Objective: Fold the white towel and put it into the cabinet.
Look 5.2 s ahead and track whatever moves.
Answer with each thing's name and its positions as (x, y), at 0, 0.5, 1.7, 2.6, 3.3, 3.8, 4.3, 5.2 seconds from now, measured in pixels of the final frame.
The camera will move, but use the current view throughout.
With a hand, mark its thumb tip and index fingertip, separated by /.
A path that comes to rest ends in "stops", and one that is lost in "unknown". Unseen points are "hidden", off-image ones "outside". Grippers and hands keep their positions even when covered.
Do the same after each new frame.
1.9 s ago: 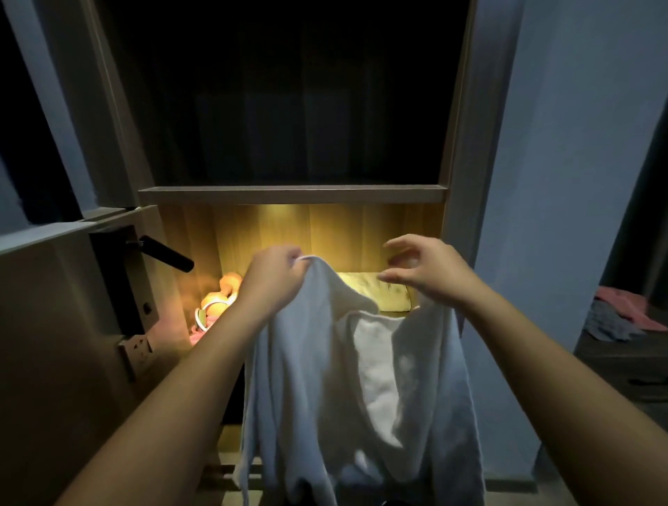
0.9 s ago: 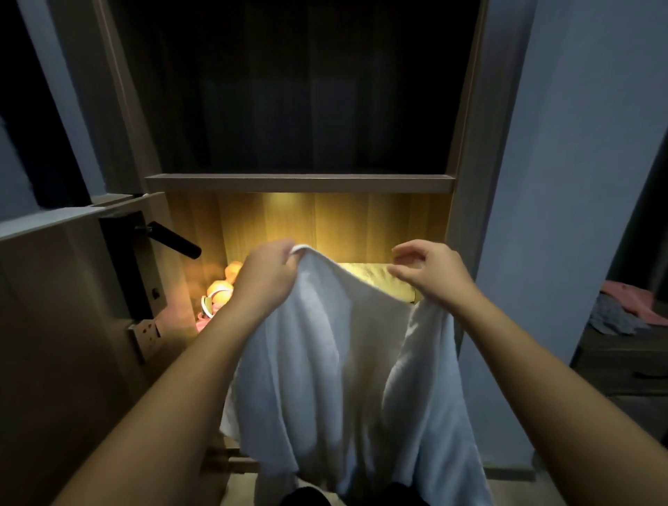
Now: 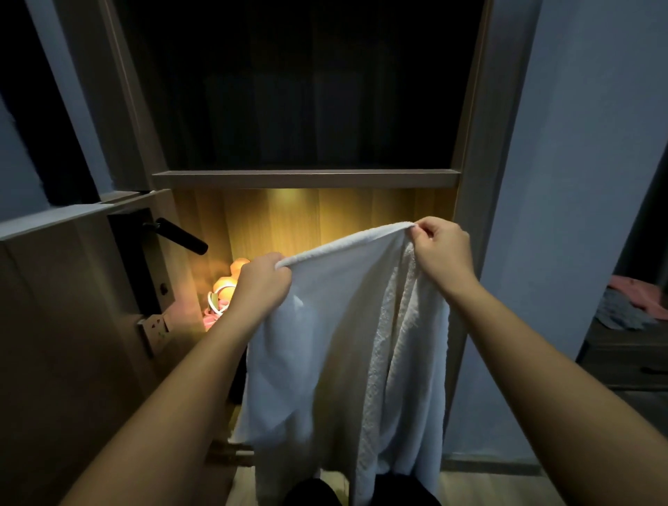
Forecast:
white towel: (350, 365) (344, 327) outside outside outside (372, 475) (379, 485) outside
left hand: (282, 267)/(284, 278) (281, 168)/(277, 201) (325, 396)/(330, 411) (358, 478)/(357, 446) (277, 394)/(284, 418) (313, 362)/(313, 379) (332, 377)/(346, 390) (344, 408)/(348, 419)
right hand: (414, 223)/(406, 230) (432, 138)/(426, 168) (403, 397)/(402, 423) (406, 427)/(407, 423) (420, 362)/(414, 365) (357, 347)/(345, 348) (350, 366)/(351, 367) (350, 402)/(345, 390)

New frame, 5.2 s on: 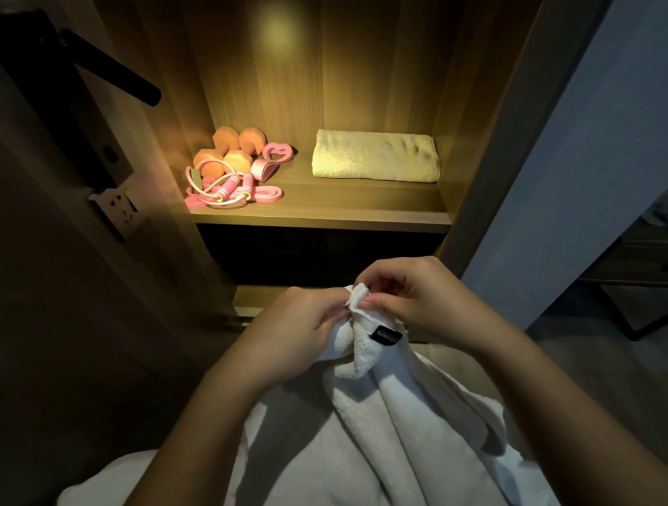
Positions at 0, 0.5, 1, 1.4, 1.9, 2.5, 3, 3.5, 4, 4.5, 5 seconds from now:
white towel: (381, 423) (382, 419) (376, 325) (384, 276) (404, 190) (424, 160) (406, 151) (359, 172) (387, 364) (382, 428) (355, 436)
left hand: (348, 308)/(353, 320) (353, 291)/(353, 299) (354, 179)/(350, 210) (387, 101)/(362, 129) (403, 37)/(368, 101) (384, 43)/(370, 68) (321, 37)/(319, 53) outside (378, 259)/(357, 267) (376, 330)/(377, 340) (300, 370)/(289, 342)
right hand: (357, 302)/(351, 289) (356, 281)/(350, 277) (363, 143)/(360, 143) (381, 6)/(374, 8) outside outside outside outside (434, 252)/(438, 270) (371, 358)/(369, 349) (389, 356)/(383, 351)

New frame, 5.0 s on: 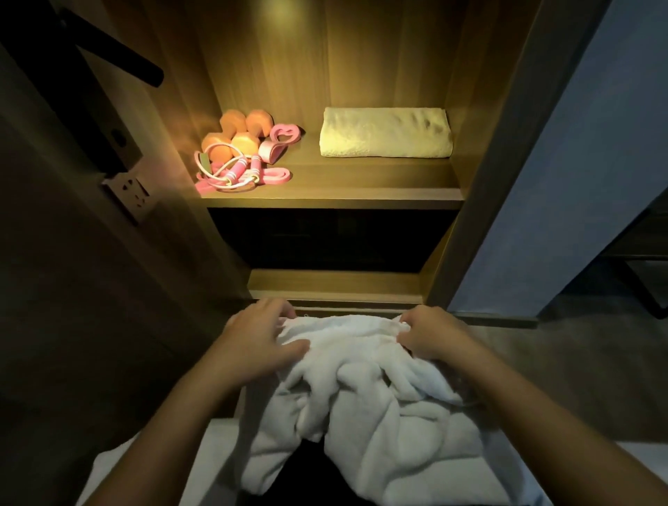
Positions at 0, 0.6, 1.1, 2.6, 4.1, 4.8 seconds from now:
white towel: (365, 407) (363, 407) (373, 406) (375, 394) (374, 347) (349, 199)
left hand: (310, 344)/(299, 318) (238, 344)/(259, 346) (287, 328)/(292, 334) (315, 321)/(322, 325) (202, 190)/(204, 189) (4, 16)/(22, 32)
right hand: (399, 331)/(394, 327) (396, 337)/(399, 334) (389, 340)/(390, 334) (380, 311)/(380, 324) (526, 216)/(521, 215) outside

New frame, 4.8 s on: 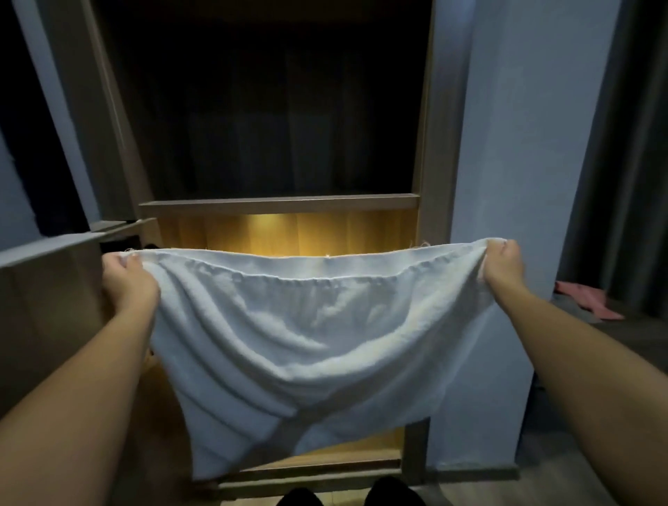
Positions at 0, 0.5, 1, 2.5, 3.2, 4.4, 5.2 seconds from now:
white towel: (318, 344) (307, 371) (330, 392) (302, 378) (327, 378) (332, 401) (322, 377)
left hand: (128, 253)/(133, 259) (96, 269)/(98, 280) (301, 279)/(296, 273) (259, 244)/(261, 254) (328, 287)/(327, 290) (253, 313)/(249, 317) (141, 297)/(140, 309)
right hand: (497, 241)/(495, 251) (483, 244)/(481, 258) (393, 242)/(389, 254) (421, 467)/(420, 465) (355, 308)/(356, 293) (399, 301)/(403, 303) (487, 278)/(494, 287)

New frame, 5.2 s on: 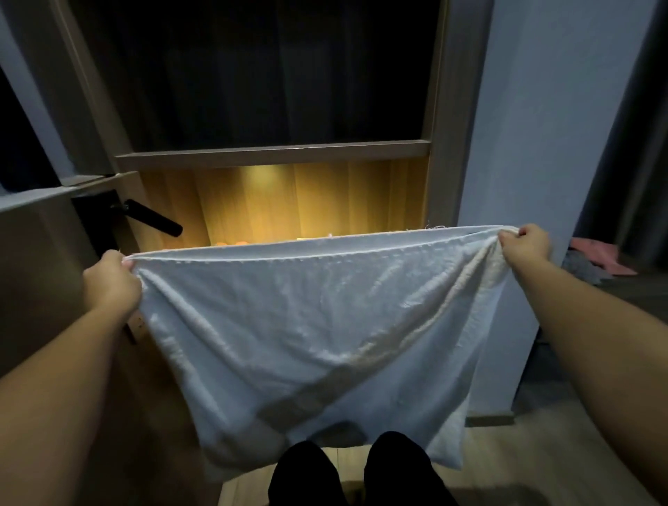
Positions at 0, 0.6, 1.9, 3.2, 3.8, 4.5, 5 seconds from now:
white towel: (324, 339) (328, 339) (333, 353) (327, 353) (338, 350) (324, 338) (308, 265)
left hand: (125, 259)/(126, 271) (174, 231)/(170, 228) (200, 238)/(201, 244) (301, 245)/(300, 250) (320, 256)/(314, 252) (315, 249)/(309, 258) (315, 192)/(306, 187)
right hand: (502, 233)/(511, 243) (462, 213)/(457, 215) (430, 270)/(432, 277) (320, 255)/(320, 255) (330, 249)/(324, 254) (316, 258)/(307, 253) (328, 159)/(319, 150)

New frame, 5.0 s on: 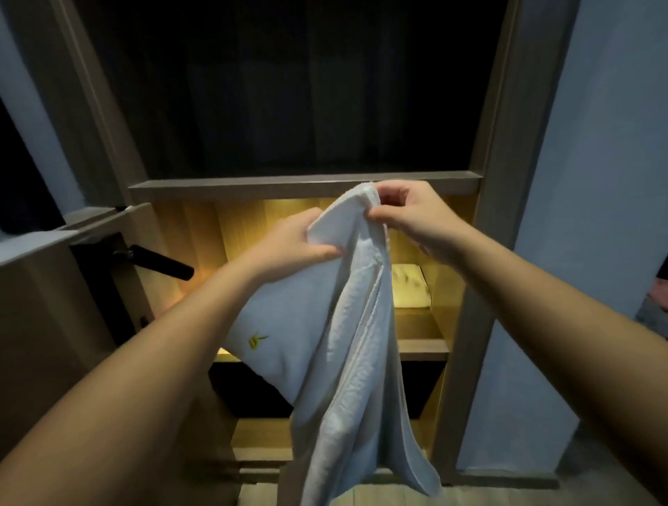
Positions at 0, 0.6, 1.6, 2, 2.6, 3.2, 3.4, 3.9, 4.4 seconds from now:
white towel: (334, 339) (342, 246) outside outside outside outside outside outside outside
left hand: (345, 245)/(335, 237) (311, 121)/(303, 113) outside outside outside outside/(289, 505) outside (263, 473)/(247, 483) outside
right hand: (364, 211)/(354, 200) (415, 72)/(410, 69) outside/(440, 505) (442, 505)/outside outside (450, 480)/(441, 488) (468, 422)/(457, 427) (488, 435)/(479, 444) (505, 430)/(494, 445)

